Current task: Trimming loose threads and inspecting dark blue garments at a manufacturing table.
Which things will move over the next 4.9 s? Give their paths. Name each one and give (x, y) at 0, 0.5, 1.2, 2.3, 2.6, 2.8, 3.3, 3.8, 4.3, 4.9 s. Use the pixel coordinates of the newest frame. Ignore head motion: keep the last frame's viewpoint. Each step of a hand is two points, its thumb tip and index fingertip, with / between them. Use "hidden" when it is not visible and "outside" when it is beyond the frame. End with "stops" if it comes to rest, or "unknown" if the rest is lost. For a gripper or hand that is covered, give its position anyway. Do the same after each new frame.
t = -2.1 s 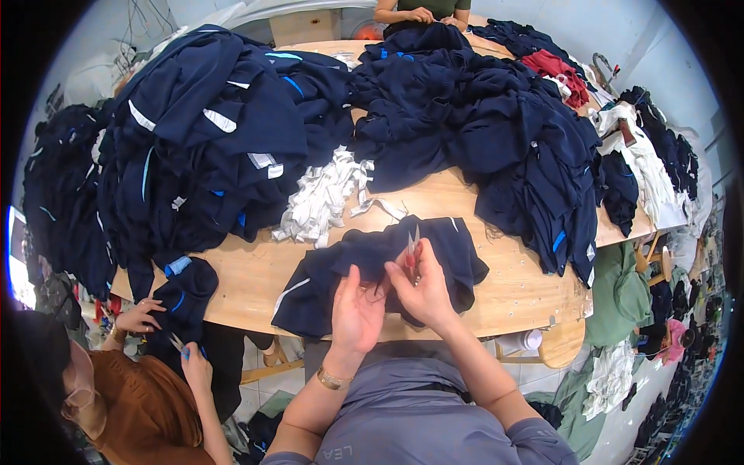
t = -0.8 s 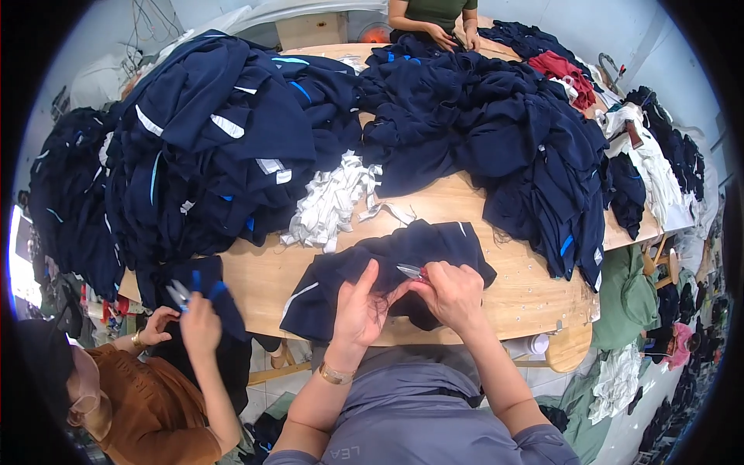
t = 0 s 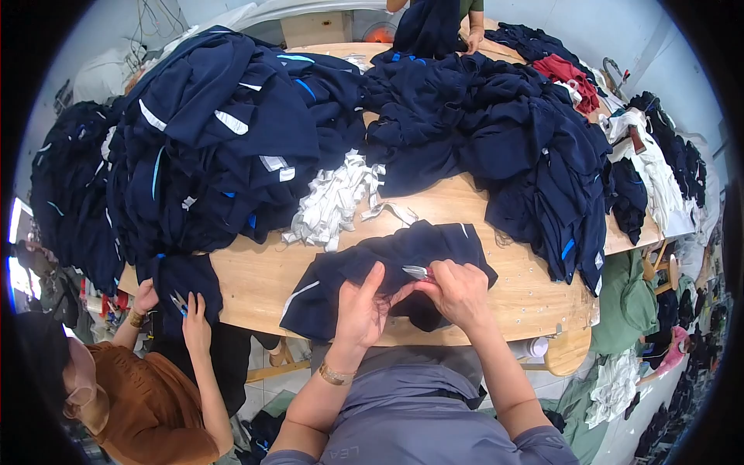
red thread snips: (424, 274) (424, 274) (425, 274) (420, 280) (425, 295) (430, 281) (426, 278) (424, 277) (427, 279) (434, 279)
right hand: (415, 285)/(434, 273) (415, 285)/(435, 272) (413, 286)/(435, 276) (402, 299)/(413, 301) (414, 314)/(424, 306) (413, 291)/(432, 285) (412, 290)/(434, 281) (409, 290)/(433, 279) (413, 289)/(438, 285) (416, 288)/(436, 281)

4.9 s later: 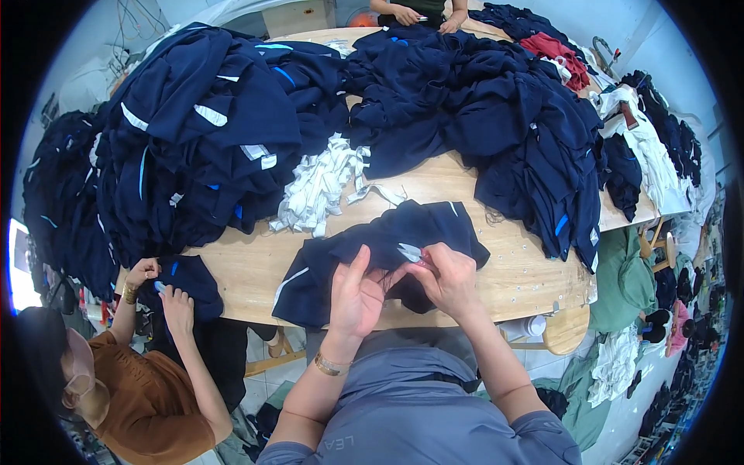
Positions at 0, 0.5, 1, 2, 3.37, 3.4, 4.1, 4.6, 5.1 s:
red thread snips: (422, 259) (412, 265) (422, 258) (412, 271) (422, 269) (424, 266) stops
right hand: (404, 269)/(424, 261) (398, 277)/(423, 270) (394, 274)/(412, 265) (394, 284)/(421, 276) (401, 286)/(421, 276) (404, 281)/(425, 272) (405, 276)/(430, 267) stops

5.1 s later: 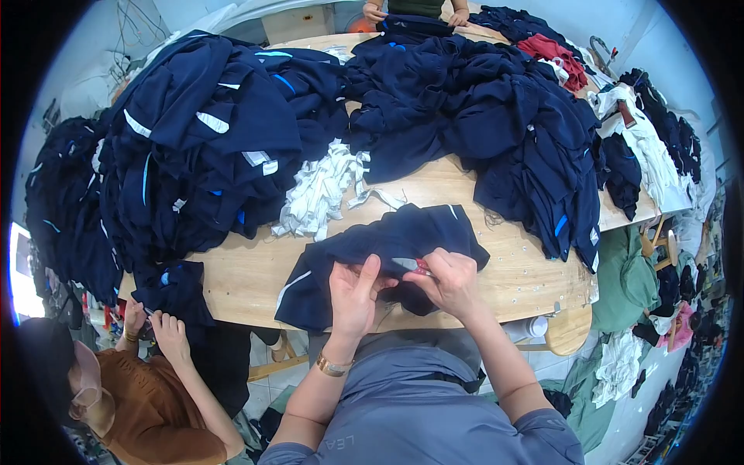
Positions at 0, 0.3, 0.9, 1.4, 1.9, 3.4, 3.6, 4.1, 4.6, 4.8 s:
red thread snips: (418, 266) (441, 251) (451, 249) (410, 265) (425, 268) (405, 264) (438, 255) (421, 265) (424, 263) (440, 252)
right hand: (404, 277)/(428, 271) (412, 265)/(429, 261) (427, 256)/(428, 259) (393, 269)/(402, 267) (413, 276)/(426, 272) (406, 264)/(411, 251) (416, 258)/(418, 258) (407, 275)/(429, 271) (408, 274)/(430, 266) (406, 273)/(425, 264)

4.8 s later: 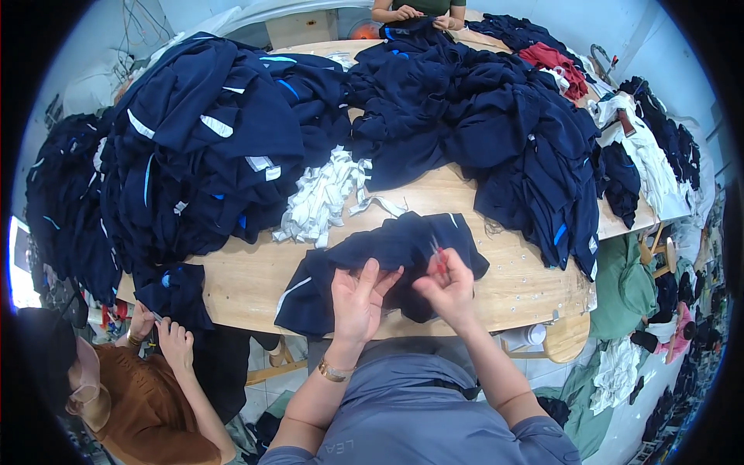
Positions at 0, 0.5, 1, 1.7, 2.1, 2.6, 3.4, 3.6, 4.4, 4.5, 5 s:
red thread snips: (441, 260) (453, 270) (420, 279) (418, 279) (417, 278) (417, 279) (416, 277) (414, 277) (415, 273) (417, 272) (435, 230)
right hand: (406, 281)/(426, 271) (428, 279)/(424, 282) (402, 292)/(430, 287) (405, 293)/(432, 286) (404, 292)/(432, 285) (404, 292)/(432, 286) (404, 290)/(432, 284) (402, 290)/(431, 284) (399, 285)/(427, 281) (401, 281)/(427, 278) (409, 247)/(412, 236)

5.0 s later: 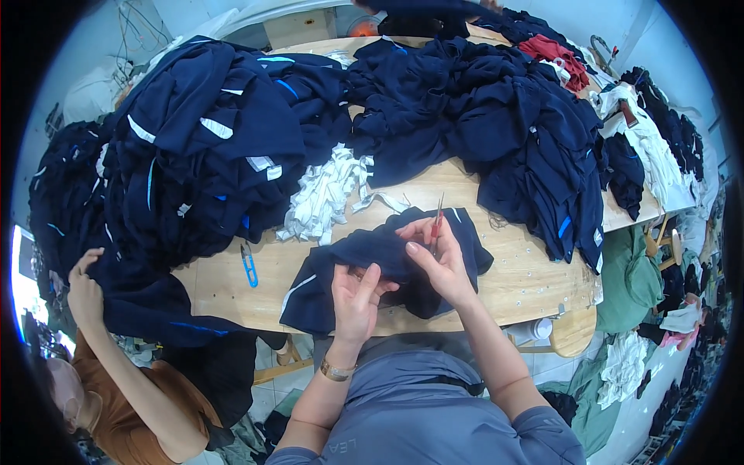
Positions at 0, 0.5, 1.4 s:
red thread snips: (436, 226) (417, 254) (414, 257)
left hand: (373, 267)/(366, 247) (366, 250)/(373, 249) (373, 253)/(373, 246)
right hand: (410, 243)/(413, 232) (404, 271)/(430, 261) (407, 274)/(434, 260)

